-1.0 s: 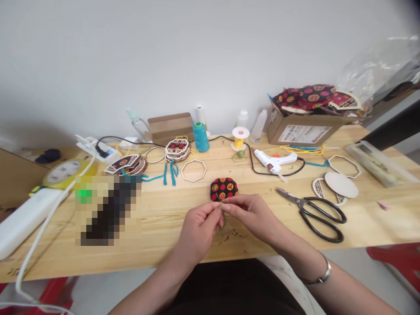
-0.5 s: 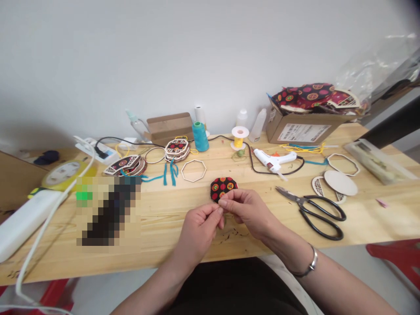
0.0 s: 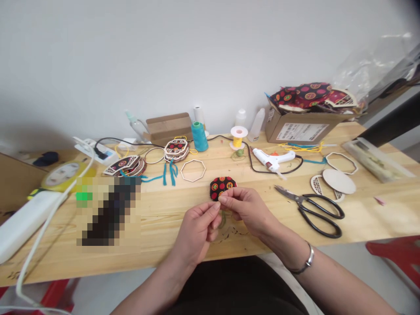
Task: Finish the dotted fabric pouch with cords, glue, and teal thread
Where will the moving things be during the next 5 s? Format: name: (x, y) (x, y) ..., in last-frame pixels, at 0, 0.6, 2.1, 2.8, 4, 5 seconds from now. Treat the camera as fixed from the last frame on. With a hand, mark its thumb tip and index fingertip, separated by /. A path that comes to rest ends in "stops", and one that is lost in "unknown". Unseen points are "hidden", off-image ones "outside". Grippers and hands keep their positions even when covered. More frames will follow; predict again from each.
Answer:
black-handled scissors: (310, 207) (310, 207) (256, 222) (252, 220) (309, 204) (309, 204)
left hand: (224, 204)/(222, 212) (221, 202)/(223, 205) (219, 205)/(221, 205) (219, 206)/(221, 206) (218, 202)/(220, 200) (220, 203)/(222, 203)
right hand: (219, 198)/(223, 202) (261, 188)/(259, 186) (242, 232)/(264, 231) (239, 226)/(256, 231) (272, 196)/(265, 198) (228, 202)/(228, 208)

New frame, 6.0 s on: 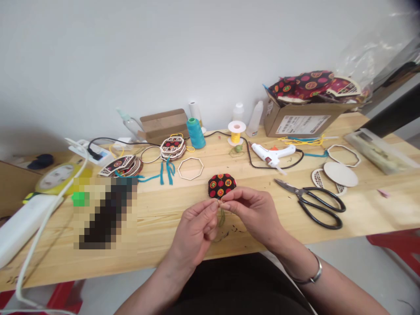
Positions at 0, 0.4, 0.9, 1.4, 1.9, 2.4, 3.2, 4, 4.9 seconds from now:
strand of teal thread: (219, 202) (219, 204) (219, 203) (219, 203) (218, 204) (217, 202) (222, 203) (212, 216) (222, 203)
left hand: (218, 204)/(219, 207) (217, 204)/(217, 209) (217, 204)/(217, 208) (218, 205)/(216, 211) (218, 207)/(216, 212) (215, 202)/(218, 202) (220, 213)/(223, 202) (212, 198)/(215, 199) (217, 201)/(221, 198)
right hand: (222, 204)/(223, 202) (222, 206)/(225, 211) (221, 204)/(221, 203) (222, 204)/(224, 208) (223, 205)/(224, 208) (226, 206)/(222, 209) (229, 210)/(226, 217) (222, 230)/(216, 238) (228, 205)/(228, 207)

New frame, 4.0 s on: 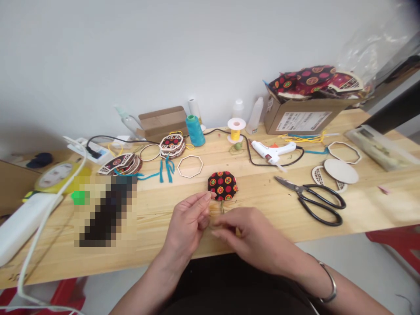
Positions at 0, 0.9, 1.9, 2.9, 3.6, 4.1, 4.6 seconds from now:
strand of teal thread: (212, 214) (222, 200) (253, 177) (226, 201) (209, 192) (206, 187) (200, 180)
left hand: (212, 195)/(215, 196) (217, 199)/(221, 196) (203, 198)/(207, 200) (224, 205)/(231, 208) (205, 196)/(208, 200) (199, 190)/(203, 191) (199, 179)/(205, 180)
right hand: (222, 228)/(215, 235) (228, 203)/(227, 205) (291, 157)/(290, 160) (232, 192)/(231, 202) (220, 189)/(220, 191) (215, 179)/(216, 184) (204, 179)/(205, 185)

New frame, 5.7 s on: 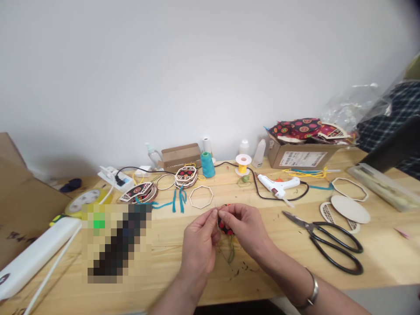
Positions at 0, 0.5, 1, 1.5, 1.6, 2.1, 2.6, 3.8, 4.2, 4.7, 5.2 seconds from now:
black-handled scissors: (323, 237) (323, 237) (323, 237) (323, 237) (323, 237) (323, 237) (323, 237) (323, 237) (320, 234) (317, 238) (306, 233)
strand of teal thread: (218, 213) (218, 211) (218, 210) (221, 209) (221, 208) (219, 191) (216, 213) (220, 211) hidden hidden hidden
left hand: (219, 209)/(223, 208) (219, 209)/(223, 210) (218, 207)/(222, 206) (223, 209)/(227, 207) (224, 208)/(227, 207) (218, 203)/(218, 194) (223, 207)/(229, 213) (220, 191)/(221, 191) (219, 191)/(218, 191) (207, 173)/(208, 170) (207, 106)/(215, 101)
right hand: (219, 212)/(219, 221) (220, 212)/(219, 221) (224, 214)/(214, 219) (223, 205)/(222, 208) (224, 204)/(224, 208) (223, 171)/(227, 178) (226, 211)/(220, 219) (238, 253)/(227, 248) (347, 247)/(327, 235) (336, 246)/(329, 245) (316, 247)/(305, 233)

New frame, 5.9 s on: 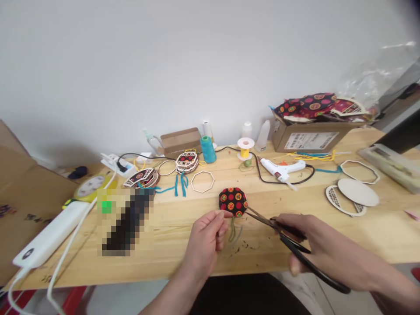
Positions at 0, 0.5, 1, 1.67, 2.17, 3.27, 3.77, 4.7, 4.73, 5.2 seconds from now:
black-handled scissors: (289, 239) (266, 238) (262, 234) (284, 239) hidden (321, 221) stops
strand of teal thread: (232, 220) (230, 227) (231, 229) (236, 234) (239, 234) (231, 212) (234, 213) (216, 193) (216, 191) (207, 156)
sewing needle: hidden hidden hidden hidden hidden hidden (234, 213) (206, 194) (207, 194) (211, 196)
left hand: (228, 211)/(231, 216) (230, 220)/(236, 226) (230, 221)/(231, 236) (230, 215)/(234, 221) (202, 203)/(231, 202) (229, 212)/(239, 206) (235, 216)/(238, 222) (209, 199)/(212, 203) (209, 200)/(212, 204) (211, 201)/(214, 207)
right hand: (288, 254)/(281, 244) (258, 258)/(273, 249) (256, 249)/(270, 243) (284, 247)/(292, 243) unknown

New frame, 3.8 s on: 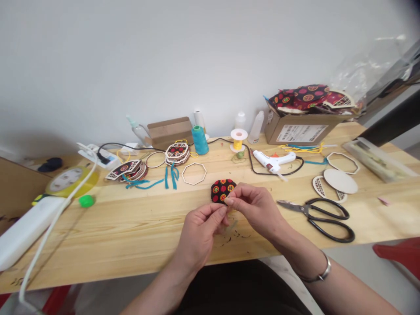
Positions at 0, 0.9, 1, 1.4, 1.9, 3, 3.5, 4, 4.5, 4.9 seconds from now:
strand of teal thread: (226, 204) (208, 184) (208, 183) (198, 145) (186, 184) (227, 187) (222, 186) (230, 179) (225, 190) (231, 172)
sewing needle: (226, 205) (197, 186) (199, 186) (202, 188) (197, 185) (223, 187) (201, 185) (198, 189) (205, 196) (201, 194)
left hand: (227, 207)/(230, 213) (200, 191)/(203, 195) (200, 191)/(203, 196) (203, 193)/(206, 199) (197, 189)/(200, 191) (225, 188)/(227, 193) (203, 190)/(204, 191) (200, 195)/(202, 198) (206, 201)/(207, 206) (201, 198)/(203, 202)
right hand: (227, 197)/(231, 204) (226, 181)/(226, 187) (225, 177)/(225, 183) (188, 59)/(194, 70) unknown

